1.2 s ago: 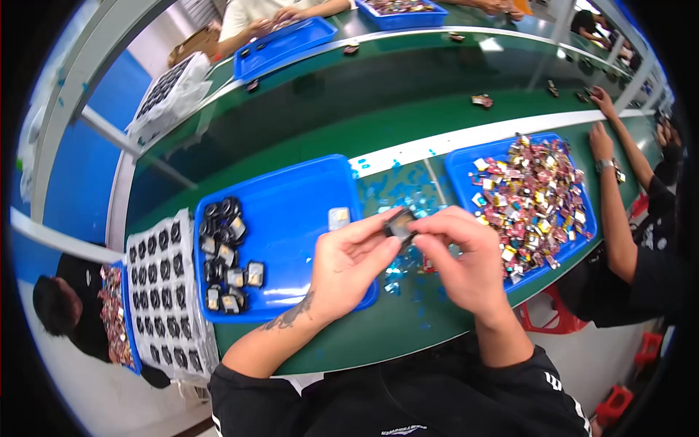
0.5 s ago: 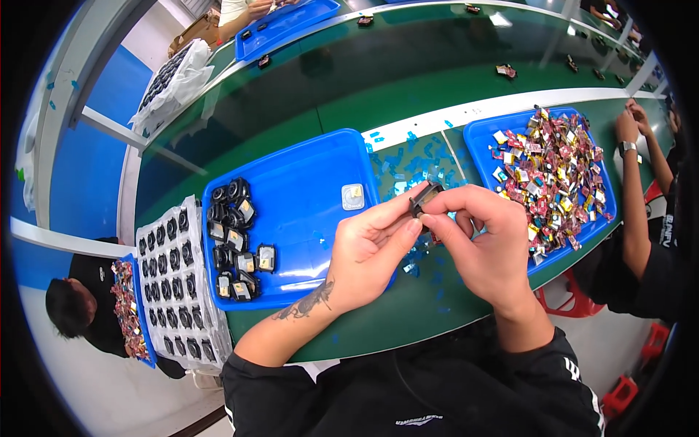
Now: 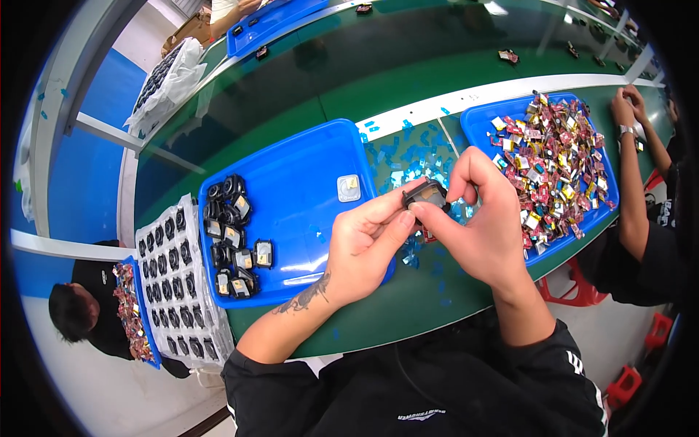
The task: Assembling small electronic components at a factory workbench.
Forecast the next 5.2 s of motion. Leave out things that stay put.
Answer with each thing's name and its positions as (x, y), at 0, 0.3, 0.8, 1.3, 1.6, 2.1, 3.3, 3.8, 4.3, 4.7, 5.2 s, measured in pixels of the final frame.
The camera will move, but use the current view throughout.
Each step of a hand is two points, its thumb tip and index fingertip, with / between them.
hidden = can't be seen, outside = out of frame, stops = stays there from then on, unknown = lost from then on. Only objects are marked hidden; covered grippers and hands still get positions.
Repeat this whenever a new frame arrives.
black square watch case: (424, 197) (397, 178) (404, 196) (417, 214) (411, 216) (417, 209) (401, 202) (377, 78) (392, 73) stops
small red circuit board with battery: (426, 233) (414, 211) (423, 230) (431, 253) (437, 236) (437, 226) (409, 215) (380, 87) (395, 79) stops
black square watch case: (263, 253) (263, 253) (263, 253) (263, 253) (263, 253) (263, 253) (263, 253) (295, 236) (330, 216) (389, 182) (399, 187)
left hand: (411, 216)/(423, 180) (392, 195)/(394, 153) (411, 231)/(425, 206) (414, 248)/(425, 229) (422, 242)/(424, 231) (425, 230)/(432, 190) (416, 215)/(406, 170) (274, 250)/(256, 240) (330, 219)/(320, 198) (381, 169)/(402, 161) (421, 206)/(425, 167)
right hand: (427, 205)/(442, 194) (439, 218)/(449, 193) (446, 223)/(438, 207) (446, 249)/(442, 241) (449, 227)/(449, 224) (444, 218)/(455, 200) (435, 207)/(437, 170) (381, 80)/(385, 60) (340, 225)/(344, 210) (489, 167)/(499, 155) (534, 175)/(525, 164)

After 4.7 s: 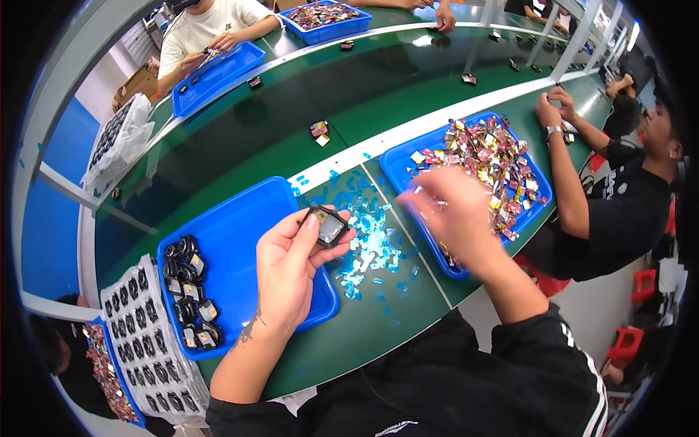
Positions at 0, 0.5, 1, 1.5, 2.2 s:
black square watch case: (325, 226) (334, 230) (352, 240) (344, 235) (354, 243)
small red circuit board with battery: hidden (437, 198) (380, 240) (383, 238) (387, 236)
left hand: (313, 217)/(331, 206) (351, 243)/(351, 209) (370, 260)/(372, 247) (360, 249)/(361, 238) (358, 247)/(369, 234)
right hand: (411, 199)/(419, 187) (453, 197)/(443, 190) (378, 238)/(385, 224) (369, 229)/(379, 222) (393, 229)/(390, 222)

